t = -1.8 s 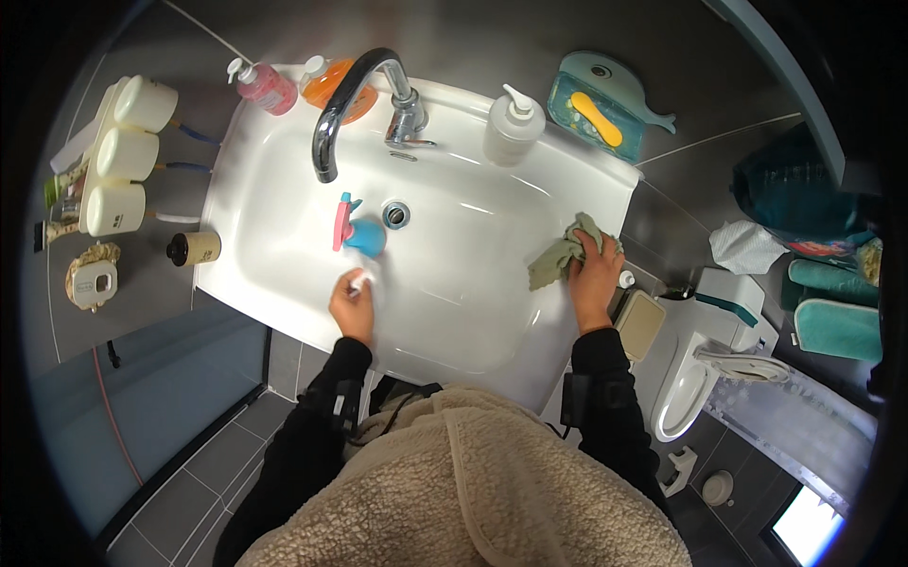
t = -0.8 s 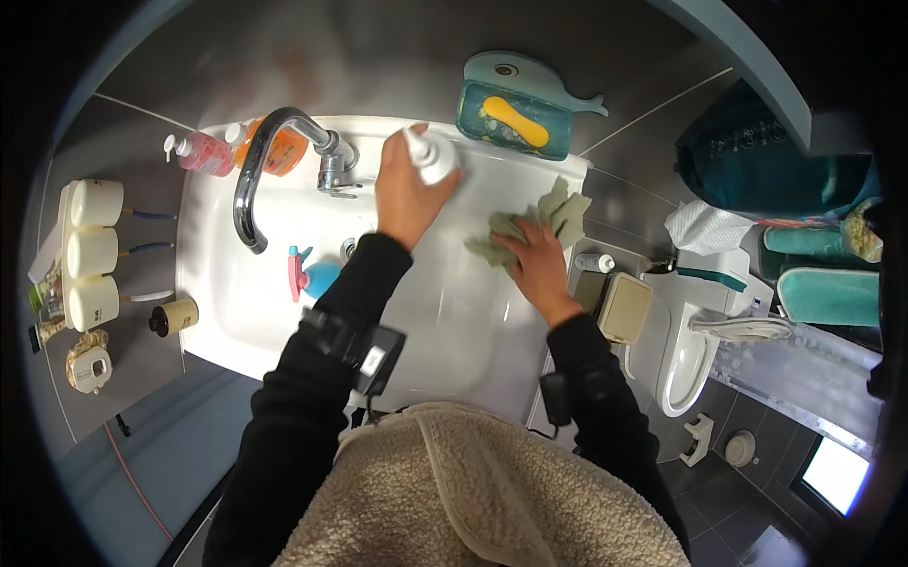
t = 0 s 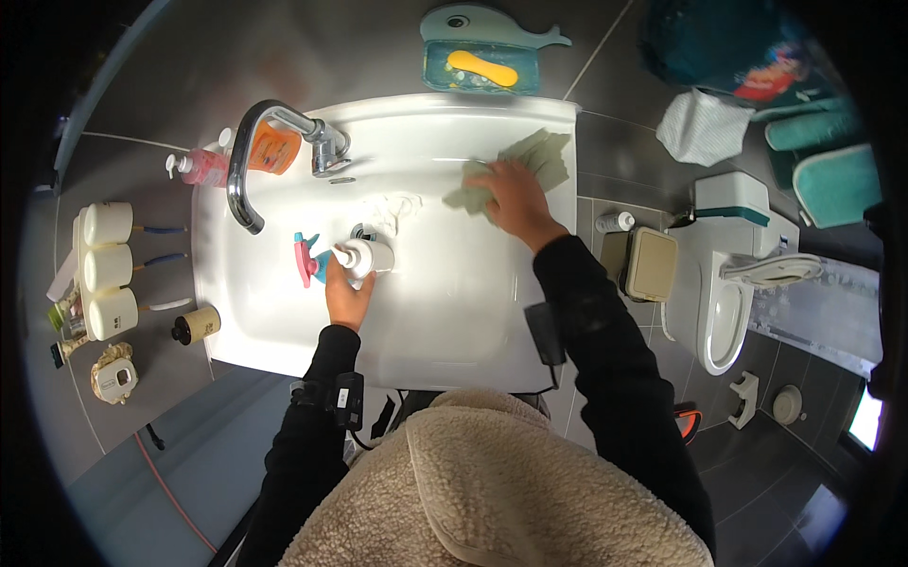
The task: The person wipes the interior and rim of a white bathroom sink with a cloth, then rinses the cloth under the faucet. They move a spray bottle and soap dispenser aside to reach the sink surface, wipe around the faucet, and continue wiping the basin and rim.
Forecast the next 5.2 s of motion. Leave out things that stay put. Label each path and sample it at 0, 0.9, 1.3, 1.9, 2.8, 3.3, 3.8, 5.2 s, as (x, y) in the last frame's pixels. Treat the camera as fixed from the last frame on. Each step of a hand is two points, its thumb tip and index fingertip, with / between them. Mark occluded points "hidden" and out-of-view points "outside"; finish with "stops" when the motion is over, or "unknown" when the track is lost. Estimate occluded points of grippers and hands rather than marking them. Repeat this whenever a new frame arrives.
green cleaning cloth: (516, 169) (400, 132) (404, 138) (406, 137) (464, 136) (383, 141) (514, 147) (430, 141)
left hand: (371, 275)/(340, 245) (409, 136)/(370, 121) (422, 174)/(420, 115) (440, 133)/(393, 107) (474, 167)/(483, 133) (379, 173)/(382, 138) (510, 182)/(530, 155) (434, 172)/(440, 134)
right hand: (492, 202)/(469, 182) (531, 254)/(549, 225) (523, 270)/(542, 239) stops

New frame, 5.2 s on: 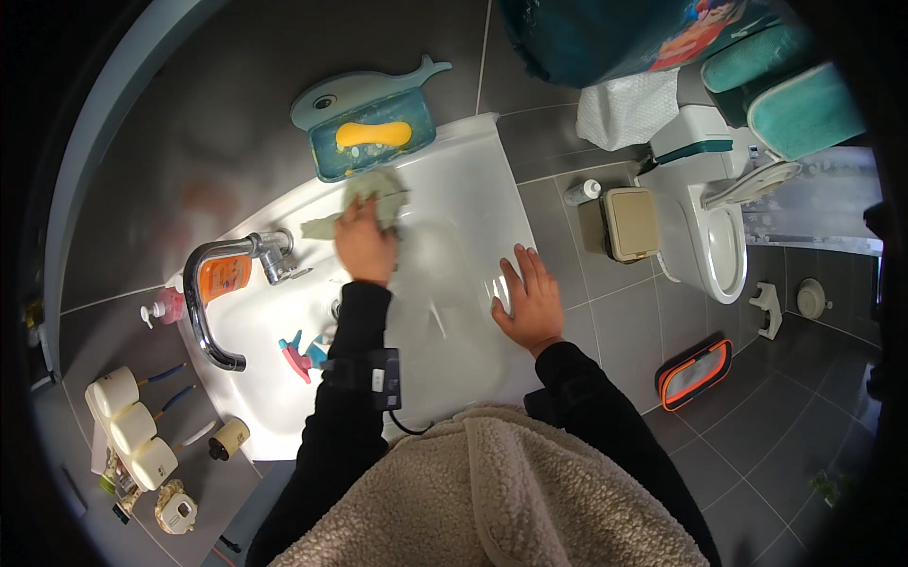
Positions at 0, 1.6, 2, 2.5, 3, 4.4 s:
green cleaning cloth: (366, 203) (468, 160) (497, 224) (487, 172) (485, 128) (367, 191)
left hand: (382, 231)/(373, 193) (466, 193)/(479, 169) (474, 247)/(503, 229) (482, 199)/(504, 175) (475, 160)/(496, 127) (339, 203)/(350, 167)

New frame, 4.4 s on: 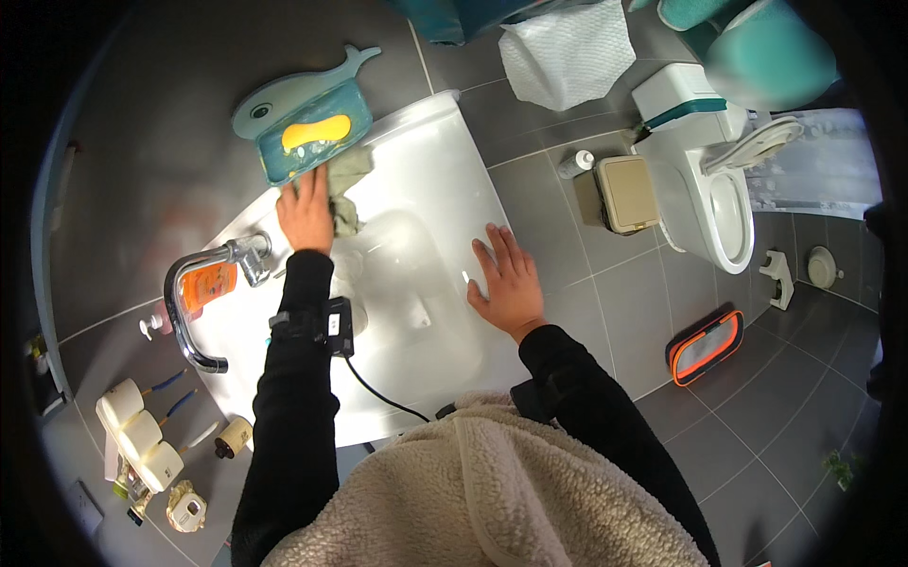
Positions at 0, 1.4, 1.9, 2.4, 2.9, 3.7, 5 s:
green cleaning cloth: (339, 184) (425, 182) (436, 167) (419, 172) (440, 247) (439, 167) (440, 147)
left hand: (313, 200)/(319, 163) (432, 194)/(387, 168) (484, 187)/(477, 147) (433, 162)/(438, 129) (449, 241)/(457, 200) (435, 183)/(413, 130) (433, 187)/(431, 142)

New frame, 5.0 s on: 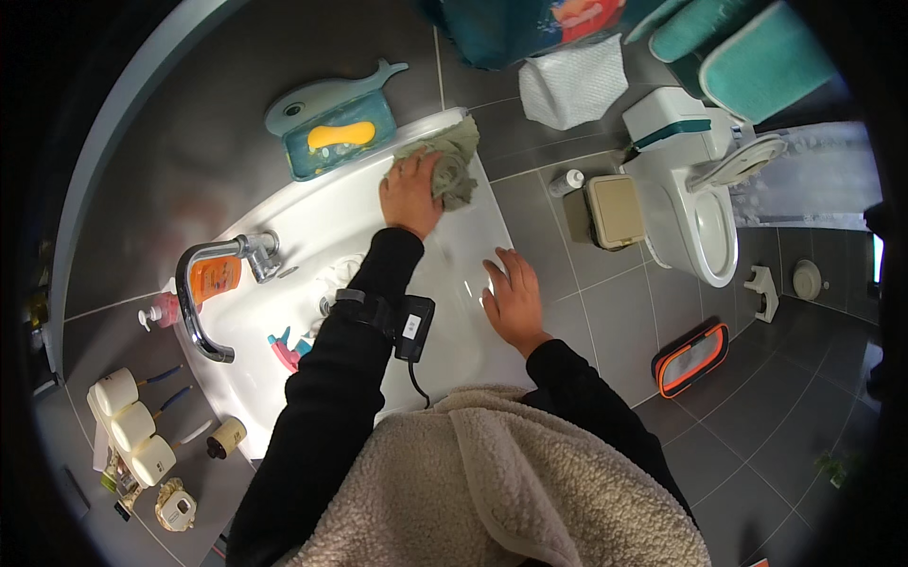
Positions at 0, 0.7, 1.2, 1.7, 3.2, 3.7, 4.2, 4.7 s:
green cleaning cloth: (444, 160) (341, 210) (364, 209) (372, 227) (339, 209) (420, 175) (304, 224) (425, 166)
left hand: (436, 197)/(437, 155) (366, 236)/(330, 209) (367, 241)/(358, 207) (409, 250)/(363, 232) (336, 219)/(329, 191) (424, 199)/(421, 165) (326, 237)/(289, 218) (474, 178)/(450, 138)
right hand: (490, 290)/(488, 262) (475, 252)/(474, 224) stops

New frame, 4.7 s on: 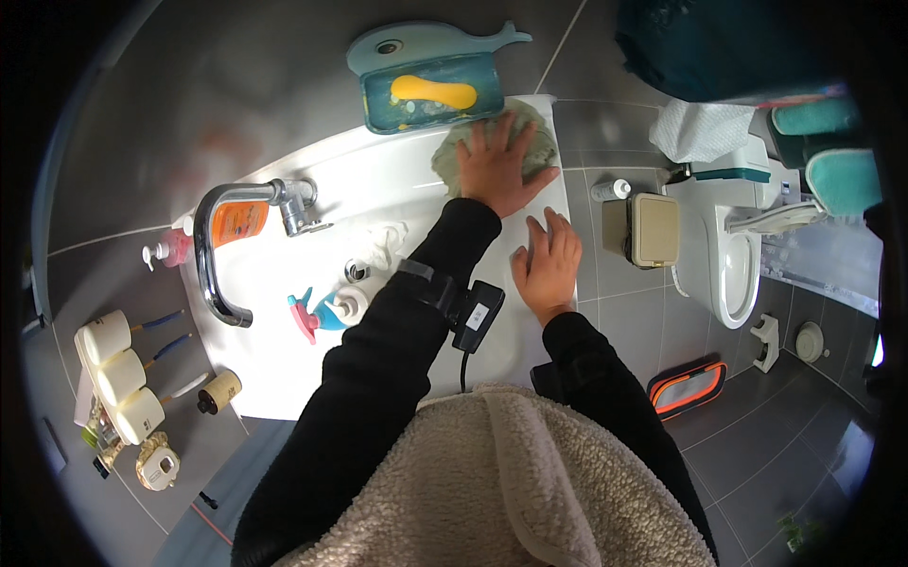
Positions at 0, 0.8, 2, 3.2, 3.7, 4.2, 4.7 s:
green cleaning cloth: (497, 146) (377, 165) (543, 285) (530, 288) (545, 336) (534, 204) (533, 192)
left hand: (545, 171)/(530, 124) (410, 157)/(363, 142) (531, 285)/(518, 256) (455, 376)/(441, 351) (469, 386)/(453, 350) (469, 389)/(452, 357) (466, 386)/(452, 361)
right hand: (525, 249)/(533, 220) (525, 249)/(533, 219) (525, 322)/(539, 281) (542, 324)/(531, 300) (566, 308)/(595, 270) (518, 242)/(530, 198) (537, 227)/(536, 194)

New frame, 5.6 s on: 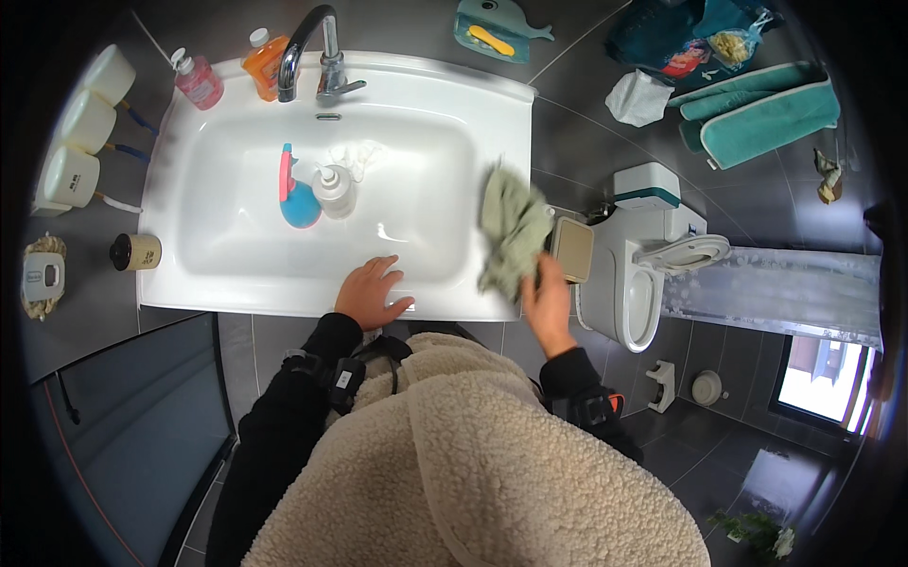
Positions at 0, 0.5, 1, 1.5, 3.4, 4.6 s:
green cleaning cloth: (514, 231) (496, 242) (509, 167) (502, 319) (513, 195) (505, 242)
right hand: (525, 276)/(537, 253) (494, 256)/(480, 232) (498, 162)/(501, 146) (496, 318)/(504, 301) (534, 220)/(543, 203) (524, 216)/(526, 201)

